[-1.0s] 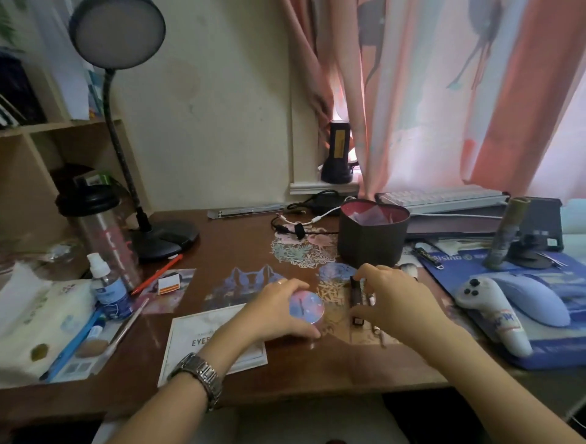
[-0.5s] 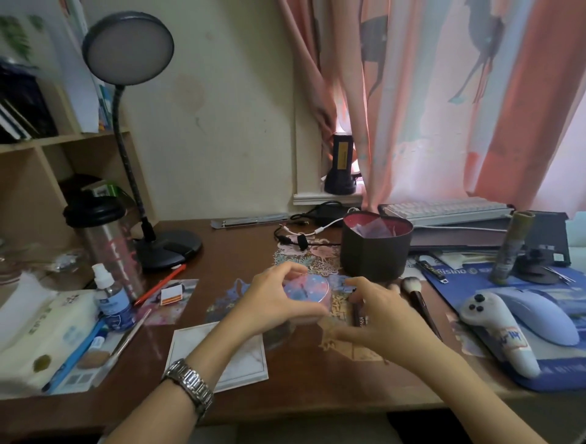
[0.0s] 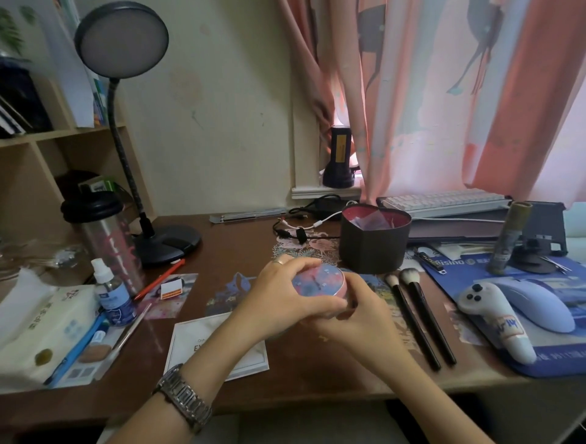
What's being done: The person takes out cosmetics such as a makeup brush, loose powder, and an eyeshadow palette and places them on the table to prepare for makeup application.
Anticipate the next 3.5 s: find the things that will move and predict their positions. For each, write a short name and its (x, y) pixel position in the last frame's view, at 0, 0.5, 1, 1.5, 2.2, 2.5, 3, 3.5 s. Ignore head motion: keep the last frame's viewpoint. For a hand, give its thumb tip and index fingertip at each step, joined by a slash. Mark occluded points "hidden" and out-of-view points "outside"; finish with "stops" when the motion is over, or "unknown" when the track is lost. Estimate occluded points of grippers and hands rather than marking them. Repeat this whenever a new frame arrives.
pink and blue powder jar lid: (320, 281) (328, 288) (316, 295) (317, 294) (316, 293) (313, 286) (289, 272) (287, 291)
clear loose powder jar: (322, 296) (334, 302) (321, 313) (322, 313) (325, 307) (321, 308) (337, 296) (330, 309)
left hand: (343, 297)/(323, 256) (327, 267)/(295, 301) (345, 287)/(317, 279) (342, 296)/(313, 276) (341, 310)/(333, 254) (334, 294)/(317, 266) (309, 291)/(284, 248) (302, 305)/(282, 267)
right hand: (303, 319)/(321, 274) (302, 317)/(331, 276) (293, 333)/(318, 284) (297, 333)/(322, 281) (300, 333)/(324, 279) (296, 335)/(323, 281) (313, 317)/(342, 269) (312, 325)/(336, 290)

